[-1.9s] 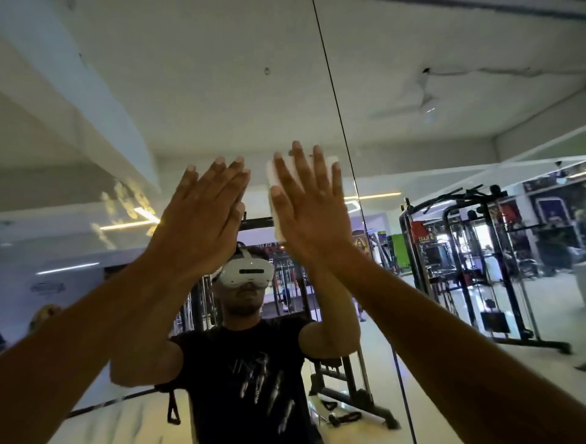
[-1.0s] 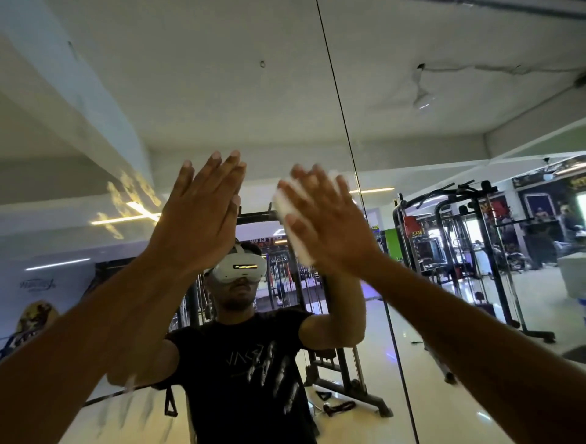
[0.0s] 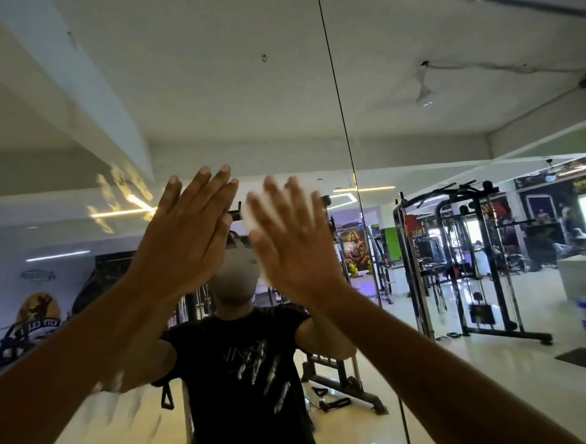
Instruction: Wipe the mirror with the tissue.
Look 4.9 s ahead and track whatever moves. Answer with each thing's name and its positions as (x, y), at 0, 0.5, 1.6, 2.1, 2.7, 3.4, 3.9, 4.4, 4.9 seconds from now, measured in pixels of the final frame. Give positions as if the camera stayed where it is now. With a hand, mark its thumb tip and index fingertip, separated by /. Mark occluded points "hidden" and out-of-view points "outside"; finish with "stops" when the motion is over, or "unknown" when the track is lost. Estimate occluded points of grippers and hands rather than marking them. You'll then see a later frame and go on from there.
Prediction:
white folded tissue: (286, 233) (240, 255) (178, 226) (133, 215) (79, 227) (85, 246) (125, 272) (206, 225) (109, 243)
left hand: (226, 212)/(233, 176) (186, 215)/(195, 177) (87, 209)/(100, 170) (10, 218)/(34, 173) (4, 213)/(21, 169) (14, 217)/(24, 170) (20, 229)/(36, 183) (59, 237)/(67, 186) (4, 234)/(21, 187)
right hand: (255, 229)/(255, 186) (211, 264)/(203, 219) (139, 222)/(143, 174) (99, 210)/(105, 161) (34, 227)/(40, 174) (39, 243)/(47, 188) (93, 268)/(96, 215) (176, 207)/(206, 164) (63, 243)/(81, 192)

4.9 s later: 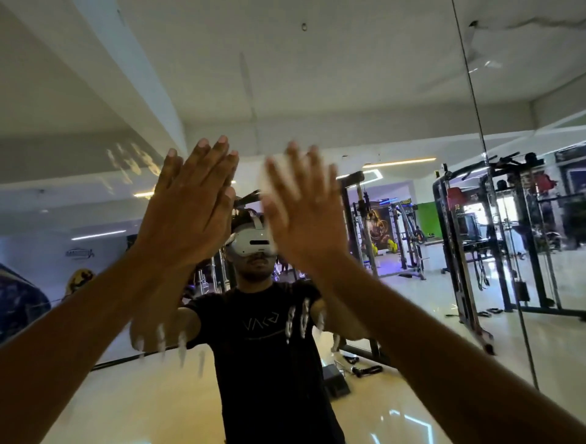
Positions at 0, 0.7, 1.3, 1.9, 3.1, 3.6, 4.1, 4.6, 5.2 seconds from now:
white folded tissue: (298, 194) (287, 159) (240, 189) (214, 157) (99, 253) (180, 235) (178, 200) (68, 247) (87, 189)
left hand: (229, 185)/(231, 147) (182, 186)/(185, 147) (178, 188)/(178, 149) (78, 188)/(85, 145) (37, 191)/(53, 146) (67, 221)/(84, 175) (38, 220)/(53, 175) outside outside
right hand: (266, 194)/(274, 151) (252, 144)/(268, 102) (213, 197)/(207, 151) (173, 139)/(194, 94) (68, 253)/(67, 203) (155, 221)/(168, 173) (146, 182)/(171, 138) (30, 247)/(29, 194) (40, 176)/(58, 127)

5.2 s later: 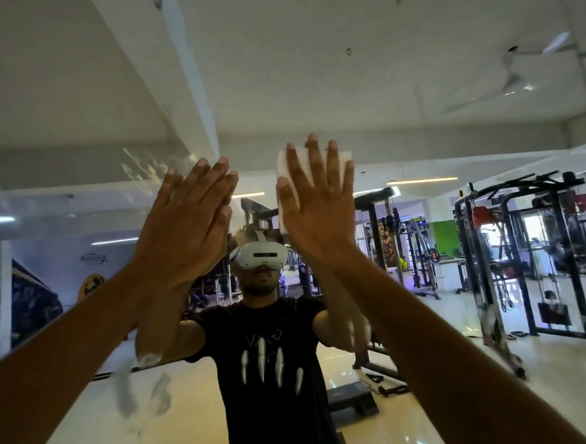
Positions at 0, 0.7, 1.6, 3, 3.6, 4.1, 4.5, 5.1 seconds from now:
white folded tissue: (313, 190) (302, 187) (184, 224) (103, 207) (121, 227) (155, 255) (203, 251) (186, 252)
left hand: (227, 203)/(232, 169) (203, 204)/(210, 168) (113, 207)/(125, 164) (47, 230)/(52, 179) (45, 231)/(53, 181) (70, 228)/(84, 182) (93, 239)/(109, 193) (99, 240)/(106, 194)
right hand: (283, 178)/(297, 139) (273, 175)/(289, 136) (153, 219)/(158, 175) (69, 207)/(70, 159) (85, 215)/(97, 167) (128, 247)/(143, 200) (181, 238)/(198, 193) (153, 249)/(162, 202)

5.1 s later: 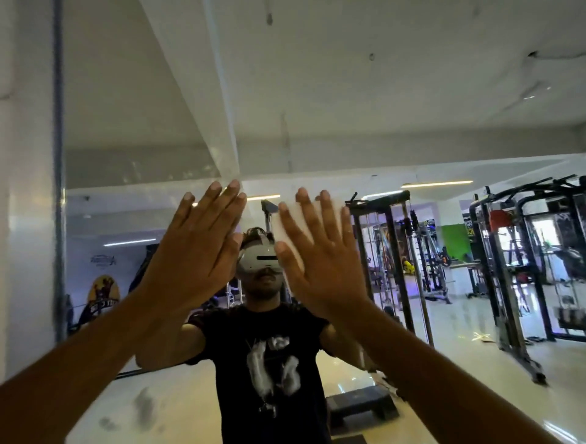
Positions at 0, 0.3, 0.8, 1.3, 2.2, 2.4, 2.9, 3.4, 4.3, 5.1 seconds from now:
white folded tissue: (311, 244) (326, 202) (250, 235) (247, 193) (122, 211) (110, 202) (99, 277) (161, 272) (136, 284) (119, 200)
left hand: (238, 231)/(240, 190) (238, 230)/(241, 191) (186, 229)/(192, 188) (126, 228)/(138, 186) (27, 221)/(39, 178) (27, 222)/(39, 179) (21, 239)/(33, 194) (45, 259)/(70, 218) (63, 249)/(81, 208) (24, 238)/(34, 193)
right hand: (282, 241)/(288, 198) (293, 193)/(309, 153) (220, 233)/(222, 188) (215, 179)/(236, 140) (88, 206)/(97, 161) (72, 193)/(82, 148) (72, 272)/(81, 223) (133, 257)/(153, 215) (108, 291)/(107, 243) (85, 195)/(89, 149)

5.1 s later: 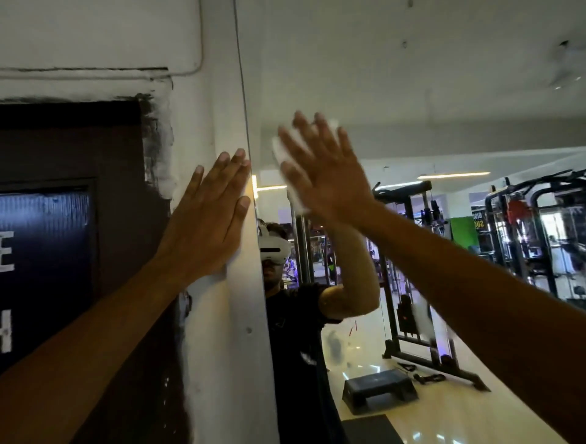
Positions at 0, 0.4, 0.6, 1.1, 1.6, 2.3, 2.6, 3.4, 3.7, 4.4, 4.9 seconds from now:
white folded tissue: (309, 167) (305, 220) (294, 264) (315, 287) (331, 333) (314, 389) (312, 376) (295, 340) (300, 338) (328, 362) (325, 358)
left hand: (245, 197)/(246, 158) (240, 203)/(243, 166) (241, 217)/(244, 179) (247, 267)/(251, 227) (282, 352)/(286, 329) (290, 366)/(298, 346) (317, 350)/(302, 334) (325, 331)/(299, 297) (329, 330)/(303, 295) (350, 349)/(337, 310) (345, 334)/(323, 298)
right hand: (286, 161)/(285, 120) (283, 213)/(281, 174) (265, 260)/(264, 219) (289, 291)/(291, 249) (346, 304)/(336, 300) (374, 342)/(380, 326) (361, 330)/(366, 297) (387, 334)/(388, 293) (396, 338)/(390, 297) (416, 334)/(411, 292) (419, 336)/(413, 295)

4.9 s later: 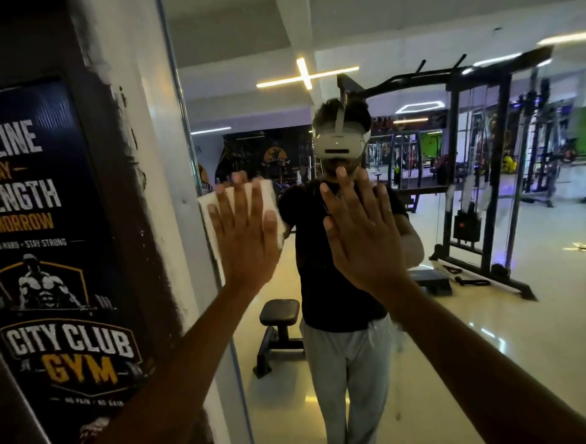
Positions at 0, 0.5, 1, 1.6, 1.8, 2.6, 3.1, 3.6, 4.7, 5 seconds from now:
white folded tissue: (242, 225) (274, 244) (266, 175) (332, 202) (367, 226) (361, 242) (335, 221) (367, 204) (408, 217) (401, 231)
left hand: (264, 210)/(248, 178) (302, 246)/(306, 211) (291, 162)/(273, 126) (356, 202)/(357, 163) (397, 224)/(398, 186) (384, 244)/(389, 208) (355, 211)/(339, 179) (394, 205)/(396, 165) (438, 221)/(449, 184) (427, 225)/(419, 188)
right hand: (333, 217)/(334, 178) (333, 217)/(336, 177) (364, 204)/(366, 166) (417, 208)/(421, 169) (431, 203)/(438, 162) (439, 207)/(442, 167) (439, 214)/(441, 174) (435, 179)/(441, 137) (473, 206)/(481, 162) (496, 214)/(500, 172)

